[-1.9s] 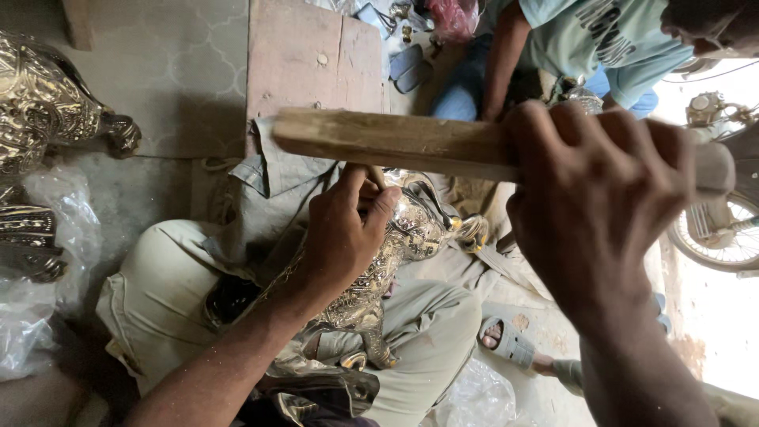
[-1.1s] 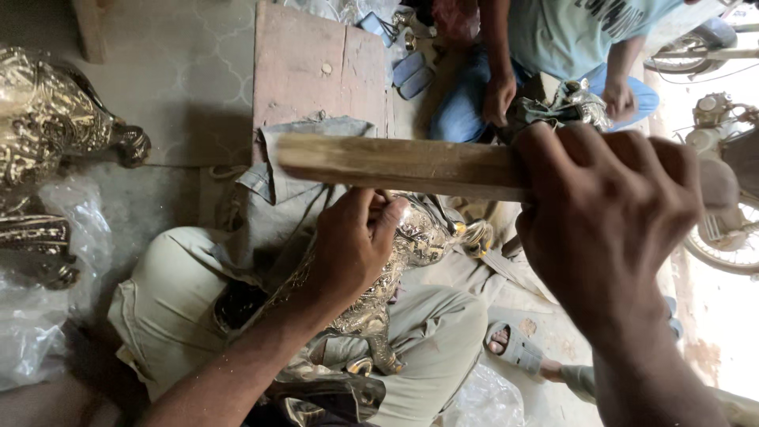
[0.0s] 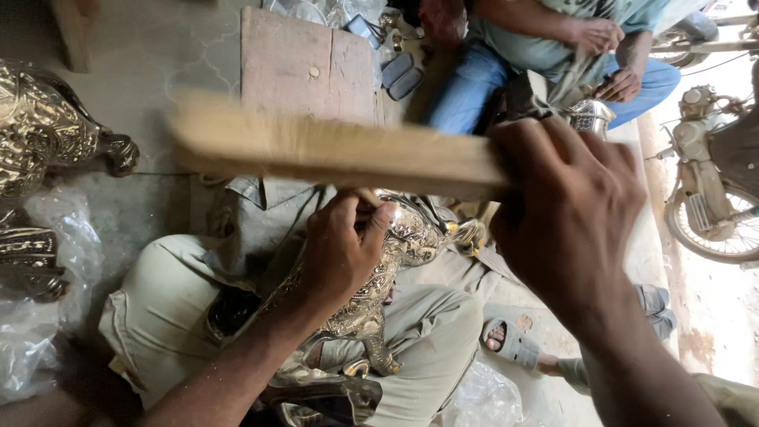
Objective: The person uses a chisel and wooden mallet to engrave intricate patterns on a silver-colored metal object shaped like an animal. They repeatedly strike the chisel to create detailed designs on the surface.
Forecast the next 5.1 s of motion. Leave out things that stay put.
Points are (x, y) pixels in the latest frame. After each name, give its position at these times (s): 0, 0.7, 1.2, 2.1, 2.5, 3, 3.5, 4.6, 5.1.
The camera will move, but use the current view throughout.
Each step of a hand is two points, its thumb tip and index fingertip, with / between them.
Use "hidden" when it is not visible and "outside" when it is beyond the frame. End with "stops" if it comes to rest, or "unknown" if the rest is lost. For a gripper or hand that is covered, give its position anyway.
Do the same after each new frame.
wooden mallet stick: (415, 161) (482, 180) (477, 190) (437, 209) (532, 228) (482, 291) (430, 284) (470, 292) (551, 248)
small metal chisel: (371, 199) (368, 206) (367, 221) hidden hidden (343, 319) (311, 321) (261, 289) (276, 225)
engraved metal elephant with dark head: (362, 302) (362, 302) (362, 302) (362, 302) (362, 302) (362, 302) (359, 277) (354, 315) (344, 306)
left hand: (392, 206)/(375, 209) (391, 203)/(376, 195) (393, 216)/(378, 208) (388, 231)/(377, 222) (386, 241)/(372, 240) (372, 334)/(362, 327) (341, 330)/(326, 319) (281, 297)/(269, 279) (300, 218)/(276, 214)
right hand: (506, 155)/(508, 162) (506, 165)/(506, 164) (505, 168)/(506, 163) (526, 173)/(532, 177) (546, 196)/(566, 196) (427, 355)/(426, 340) (385, 321)/(391, 312) (437, 345)/(455, 324) (479, 323)/(509, 309)

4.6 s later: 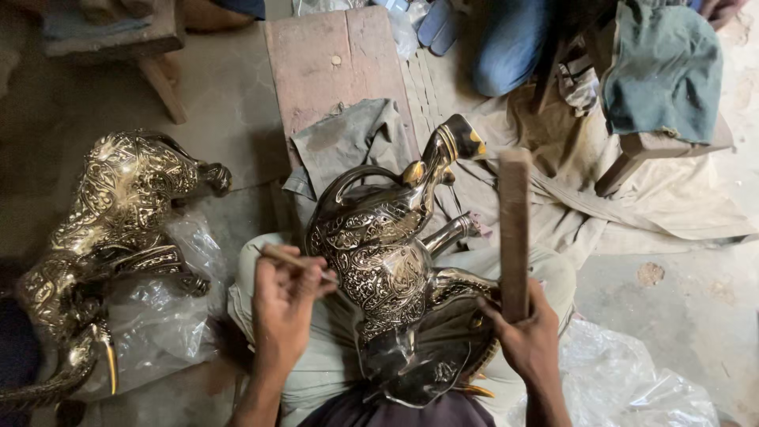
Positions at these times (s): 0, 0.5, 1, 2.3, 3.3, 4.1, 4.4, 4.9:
wooden mallet stick: (514, 247) (580, 183) (199, 138) (250, 157) (275, 156) (312, 137) (397, 114) (355, 146)
small metal chisel: (294, 261) (299, 208) (296, 204) (316, 206) (328, 211) (330, 196) (332, 194) (331, 212)
engraved metal elephant with dark head: (385, 279) (366, 268) stops
left hand: (308, 265)/(302, 253) (314, 198)/(299, 199) (308, 195)/(300, 201) (327, 193)/(324, 192) (344, 196)/(345, 200) (347, 195)/(341, 198) (351, 194)/(343, 200) (351, 197)/(341, 188)
right hand: (481, 303)/(503, 282) (505, 274)/(542, 258) (303, 97)/(246, 62) (291, 110)/(287, 99) (335, 101)/(330, 87) (384, 92)/(376, 80) (420, 94)/(418, 83) (442, 106)/(432, 92)

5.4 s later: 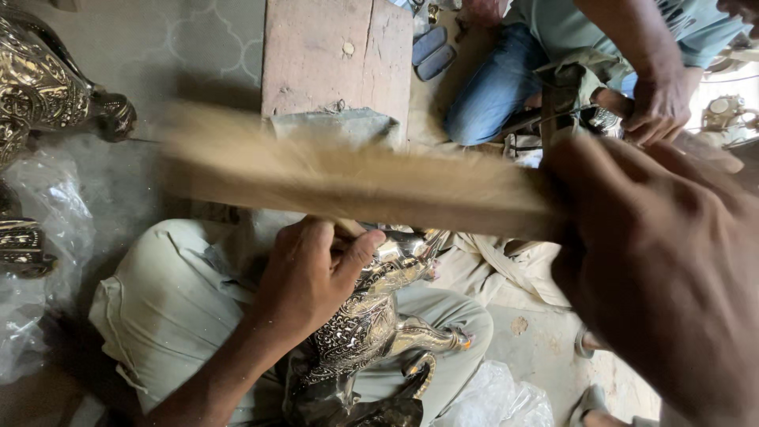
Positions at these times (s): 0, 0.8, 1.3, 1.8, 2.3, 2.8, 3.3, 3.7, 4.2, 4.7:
wooden mallet stick: (445, 190) (494, 176) (459, 203) (508, 215) (488, 192) (509, 223) (591, 315) (556, 299) (490, 238) (486, 243)
small metal chisel: (352, 230) (356, 235) (367, 241) (383, 238) (394, 237) (400, 243) (301, 199) (396, 219) (427, 222) (430, 223)
left hand: (373, 245)/(353, 245) (380, 244)/(358, 235) (390, 254)/(368, 256) (407, 252)/(383, 247) (409, 268)/(392, 248) (408, 264)/(390, 243) (330, 213)/(302, 191) (404, 244)/(403, 199) (420, 247)/(429, 207) (425, 242)/(435, 210)
right hand: (554, 197)/(558, 176) (636, 212)/(640, 194) (588, 230)/(588, 188) (596, 237)/(601, 216) (584, 228)/(588, 207) (594, 240)/(588, 224) (519, 348)/(535, 353) (505, 358)/(522, 345) (504, 322)/(521, 285) (517, 310)/(533, 278)

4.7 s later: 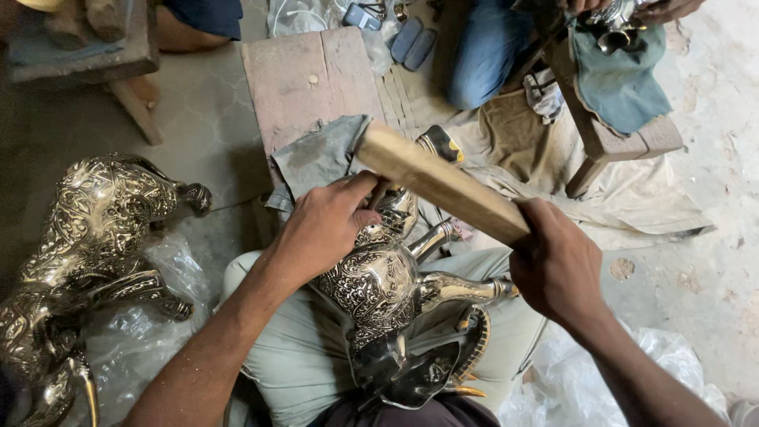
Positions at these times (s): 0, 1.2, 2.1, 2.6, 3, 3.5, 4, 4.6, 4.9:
wooden mallet stick: (463, 196) (439, 194) (438, 179) (457, 165) (448, 171) (441, 196) (554, 188) (555, 230) (499, 241)
small metal chisel: (378, 196) (379, 211) (378, 210) (383, 211) (380, 215) (381, 219) (356, 202) (412, 211) (415, 214)
left hand: (380, 212)/(377, 184) (382, 218)/(386, 192) (385, 223)/(379, 192) (383, 229)/(380, 206) (383, 229)/(380, 206) (383, 235)/(377, 208) (371, 213)/(363, 194) (377, 218)/(420, 193) (374, 215)/(416, 200)
right hand: (520, 248)/(518, 211) (505, 236)/(504, 211) (510, 240)/(508, 213) (512, 243)/(519, 214) (514, 240)/(518, 215) (512, 243)/(513, 220) (503, 283)/(520, 262) (501, 300)/(522, 280) (495, 297)/(524, 282)

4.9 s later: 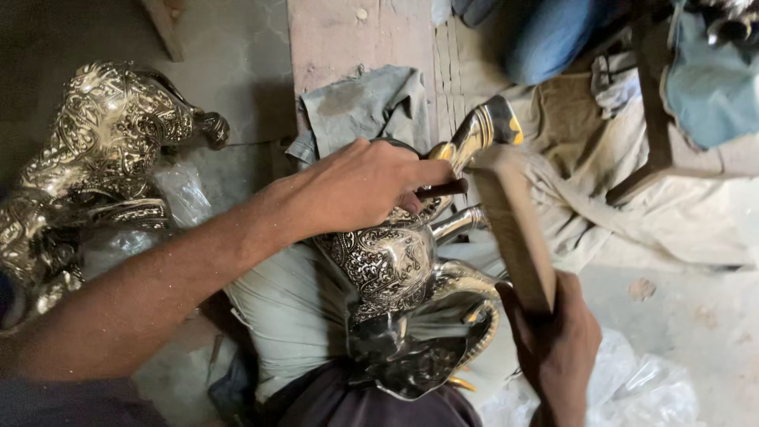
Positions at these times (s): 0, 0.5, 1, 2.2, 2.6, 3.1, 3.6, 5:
wooden mallet stick: (522, 237) (583, 258) (524, 253) (582, 283) (590, 287) (520, 272) (591, 294) (566, 276)
small metal chisel: (439, 191) (429, 188) (426, 192) (417, 203) (419, 204) (422, 210) (420, 216) (356, 119)
left hand: (393, 184)/(443, 175) (390, 187)/(441, 172) (386, 185)/(441, 174) (382, 188)/(439, 191) (380, 192)/(436, 194) (389, 189)/(420, 198) (393, 198)/(415, 205) (359, 141)/(368, 112)
right hand: (505, 296)/(541, 286) (493, 291)/(514, 288) (480, 298)/(512, 282) (486, 291)/(498, 294) (486, 290)/(505, 292) (486, 295)/(526, 282) (492, 304)/(518, 300) (507, 310)/(538, 299)

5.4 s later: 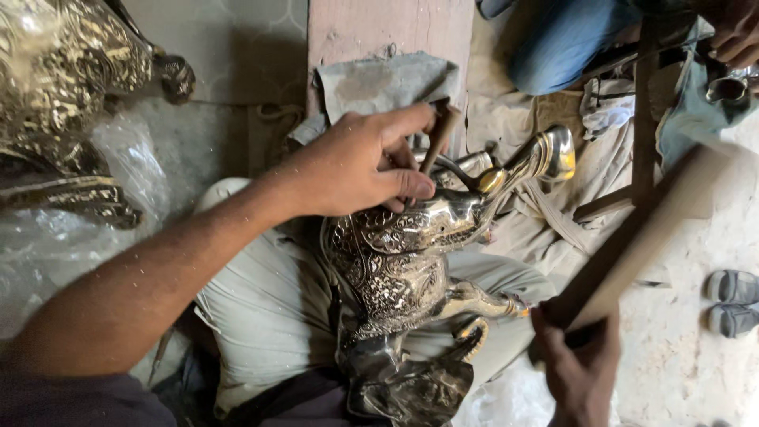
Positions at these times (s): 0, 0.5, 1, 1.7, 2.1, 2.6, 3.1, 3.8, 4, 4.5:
wooden mallet stick: (623, 249) (572, 108) (544, 85) (523, 160) (531, 182) (563, 150) (526, 187) (562, 190) (564, 190) (631, 212)
small metal chisel: (434, 148) (445, 156) (437, 166) (437, 171) (438, 184) (441, 176) (445, 188) (442, 189) (443, 190) (447, 193)
left hand: (436, 190)/(441, 128) (444, 191)/(447, 157) (438, 199)/(438, 175) (437, 197)/(443, 173) (437, 210)/(441, 185) (430, 212)/(447, 172) (435, 214)/(452, 173) (433, 213)/(454, 180) (431, 217)/(452, 175) (420, 200)/(464, 189)
right hand: (537, 314)/(567, 295) (590, 197)/(615, 163) (582, 186)/(574, 164) (591, 208)/(591, 183) (587, 217)/(584, 199) (586, 230)/(588, 199) (576, 235)/(591, 196) (564, 254)/(585, 233) (573, 260)/(595, 246) (559, 272)/(583, 254)

